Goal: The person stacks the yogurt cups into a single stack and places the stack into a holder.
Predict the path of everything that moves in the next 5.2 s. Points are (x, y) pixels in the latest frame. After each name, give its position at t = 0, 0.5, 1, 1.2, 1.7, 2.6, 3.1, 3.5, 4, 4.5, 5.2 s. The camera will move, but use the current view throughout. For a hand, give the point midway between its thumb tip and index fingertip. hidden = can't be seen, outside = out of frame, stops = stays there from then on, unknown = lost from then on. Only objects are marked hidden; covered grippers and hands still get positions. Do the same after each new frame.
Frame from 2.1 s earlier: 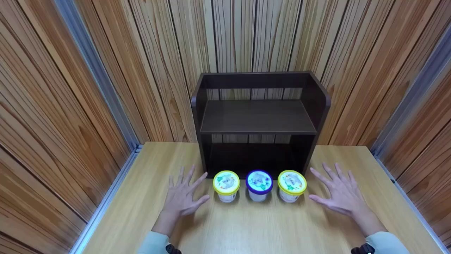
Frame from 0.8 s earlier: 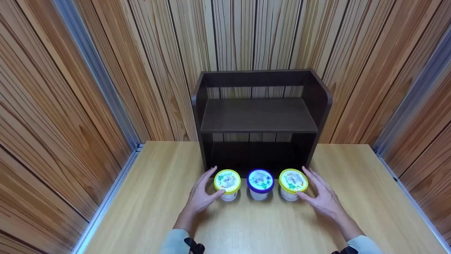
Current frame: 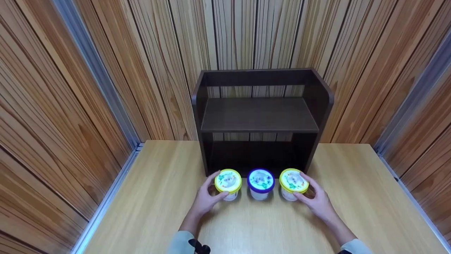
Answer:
yogurt cup with yellow lid: (293, 184) (293, 184) (293, 183) (294, 179) (296, 170) (286, 164) (274, 166) (263, 168) (253, 165) (246, 162) (236, 167)
right hand: (301, 183) (301, 183) (301, 182) (302, 178) (303, 170) (294, 164) (282, 166) (271, 168) (261, 165) (253, 162) (244, 167)

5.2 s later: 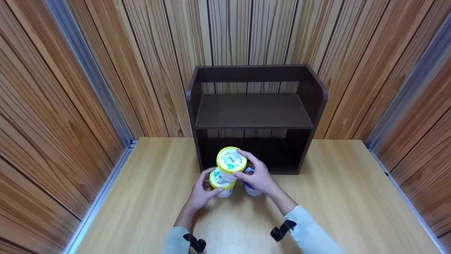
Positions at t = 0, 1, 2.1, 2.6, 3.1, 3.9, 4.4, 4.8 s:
right hand: (239, 163) (232, 166) (240, 164) (251, 164) (260, 167) (261, 176) (259, 179) (259, 179)

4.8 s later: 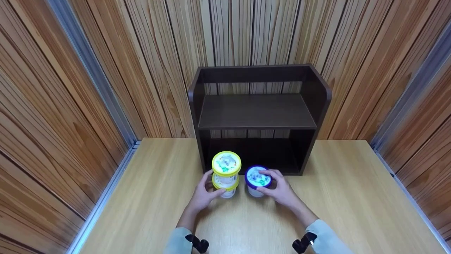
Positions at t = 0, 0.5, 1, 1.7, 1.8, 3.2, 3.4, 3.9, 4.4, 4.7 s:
yogurt cup with blue lid: (258, 181) (258, 181) (259, 178) (260, 170) (260, 168) (253, 149) (249, 148) (239, 148) (230, 148) (228, 149)
right hand: (262, 180) (262, 180) (263, 178) (264, 169) (265, 168) (258, 149) (254, 148) (243, 147) (234, 146) (232, 147)

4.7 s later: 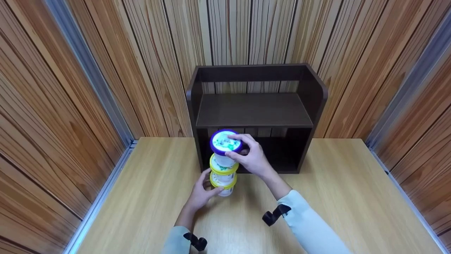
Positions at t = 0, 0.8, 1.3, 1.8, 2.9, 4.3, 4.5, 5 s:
right hand: (230, 146) (228, 148) (229, 147) (237, 145) (253, 157) (237, 179) stops

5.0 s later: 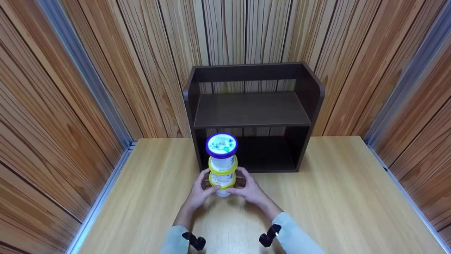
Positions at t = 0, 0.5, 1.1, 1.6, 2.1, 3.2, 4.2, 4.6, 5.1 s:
left hand: (219, 176) (220, 177) (219, 177) (207, 163) (196, 139) (195, 104) stops

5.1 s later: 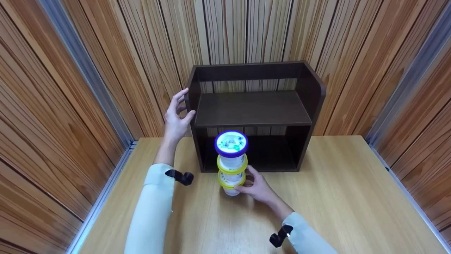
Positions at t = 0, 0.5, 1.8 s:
yogurt cup with yellow lid: (231, 186) (235, 183) (247, 167)
yogurt cup with yellow lid: (232, 171) (236, 167) (249, 146)
yogurt cup with blue lid: (231, 149) (236, 145) (251, 120)
right hand: (240, 177) (243, 175) (256, 157)

